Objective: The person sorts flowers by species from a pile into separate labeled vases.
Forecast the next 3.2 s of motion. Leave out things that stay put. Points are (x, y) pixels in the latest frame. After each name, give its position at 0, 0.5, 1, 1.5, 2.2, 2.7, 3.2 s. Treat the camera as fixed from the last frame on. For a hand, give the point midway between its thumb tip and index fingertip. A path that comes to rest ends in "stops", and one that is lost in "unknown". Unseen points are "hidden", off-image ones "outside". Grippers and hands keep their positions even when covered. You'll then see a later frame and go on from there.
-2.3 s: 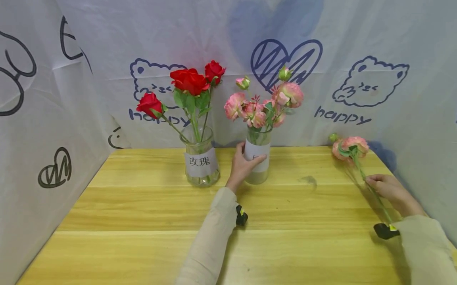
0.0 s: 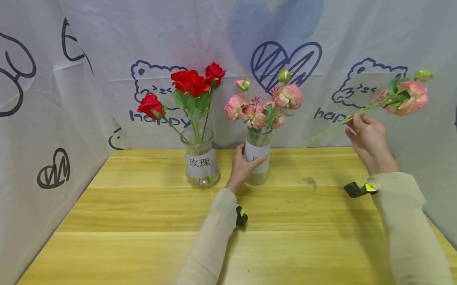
pink flower stem with green bud: (382, 103) (375, 90) (359, 81) (348, 70) (320, 57) (299, 59) (277, 106)
right hand: (346, 117) (336, 101) (320, 95) (310, 92) (288, 91) (271, 97) (260, 116)

